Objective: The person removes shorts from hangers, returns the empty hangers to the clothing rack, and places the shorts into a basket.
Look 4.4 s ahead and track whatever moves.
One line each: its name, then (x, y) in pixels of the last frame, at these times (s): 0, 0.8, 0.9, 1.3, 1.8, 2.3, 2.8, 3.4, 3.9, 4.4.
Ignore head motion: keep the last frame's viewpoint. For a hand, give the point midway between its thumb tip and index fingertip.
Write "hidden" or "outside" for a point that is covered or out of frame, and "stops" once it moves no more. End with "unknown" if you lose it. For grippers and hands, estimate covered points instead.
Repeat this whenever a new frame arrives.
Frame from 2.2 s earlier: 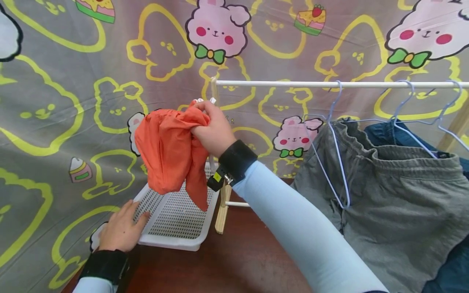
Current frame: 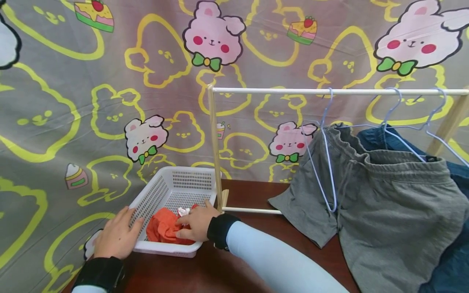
orange shorts: (167, 227) (171, 223) (171, 222) (176, 221) stops
left hand: (136, 216) (135, 215) (135, 216) (135, 215) (135, 215) (135, 215) (136, 215) (136, 214) (142, 211) (170, 202)
right hand: (175, 231) (183, 218) (184, 218) (190, 215) (212, 209) (242, 206) (279, 209) (306, 213) (316, 208) (320, 212)

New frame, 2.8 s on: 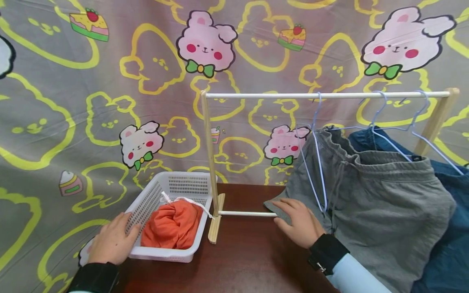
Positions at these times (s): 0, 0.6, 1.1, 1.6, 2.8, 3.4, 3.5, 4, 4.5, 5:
left hand: (132, 220) (132, 219) (138, 216) (166, 207) (208, 154) (213, 149) (212, 149) stops
right hand: (273, 211) (300, 214) (310, 209) (314, 212) (318, 214) (320, 214) (320, 214) (320, 213) (326, 207) (344, 192)

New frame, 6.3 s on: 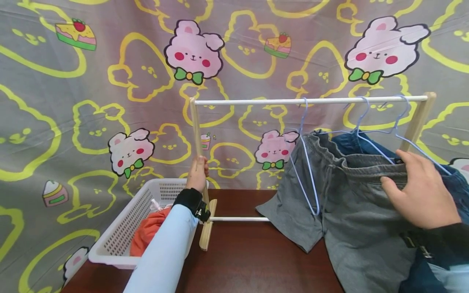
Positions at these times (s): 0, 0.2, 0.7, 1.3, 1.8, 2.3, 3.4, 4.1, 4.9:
gray shorts: (347, 200) (347, 200) (348, 202) (346, 200) (345, 195) (348, 200) (343, 224) (330, 236) (304, 235)
light blue wire hanger: (359, 135) (359, 135) (358, 135) (355, 135) (361, 130) (368, 130) (330, 160) (308, 173) (281, 181)
right hand: (396, 164) (395, 165) (393, 169) (397, 162) (403, 156) (413, 159) (374, 183) (353, 196) (326, 200)

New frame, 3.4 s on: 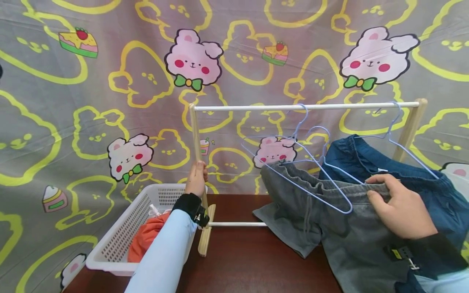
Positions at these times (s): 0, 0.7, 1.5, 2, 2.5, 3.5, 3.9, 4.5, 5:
gray shorts: (339, 223) (326, 232) (301, 234) (288, 233) (287, 234) (287, 234) (288, 235) (284, 240) (283, 246)
light blue wire hanger: (326, 164) (306, 176) (279, 184) (270, 187) (269, 187) (271, 188) (272, 188) (272, 192) (268, 194)
left hand: (202, 164) (202, 164) (202, 164) (202, 164) (201, 162) (206, 174) (227, 191) (232, 205) (240, 208)
right hand: (370, 186) (350, 199) (323, 203) (314, 204) (314, 206) (317, 205) (318, 206) (317, 208) (310, 210)

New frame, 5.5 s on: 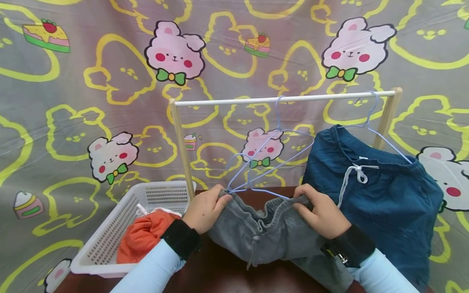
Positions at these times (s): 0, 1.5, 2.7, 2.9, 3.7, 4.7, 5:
gray shorts: (267, 239) (271, 234) (272, 247) (272, 247) (267, 248) (269, 254) (269, 255)
light blue wire hanger: (251, 187) (248, 175) (254, 185) (254, 185) (272, 177) (294, 159) (291, 149)
left hand: (228, 198) (218, 188) (224, 196) (225, 197) (223, 199) (223, 211) (222, 213)
right hand: (295, 201) (303, 200) (309, 198) (312, 197) (334, 193) (371, 182) (370, 178)

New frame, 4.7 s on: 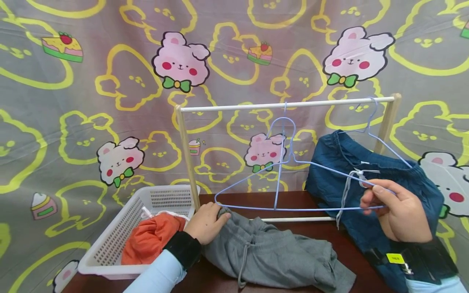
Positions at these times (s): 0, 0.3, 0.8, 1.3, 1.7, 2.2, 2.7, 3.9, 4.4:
gray shorts: (270, 254) (269, 255) (258, 251) stops
light blue wire hanger: (295, 162) (290, 153) (289, 146) (284, 126) (273, 133) (257, 141) (254, 144) (239, 149) (239, 149)
left hand: (226, 213) (225, 215) (224, 211) (224, 210) (224, 210) (222, 209) (218, 207) (145, 226) (117, 233)
right hand: (371, 185) (369, 180) (368, 176) (342, 162) (313, 165) (298, 178) (298, 186) (285, 217) (282, 225)

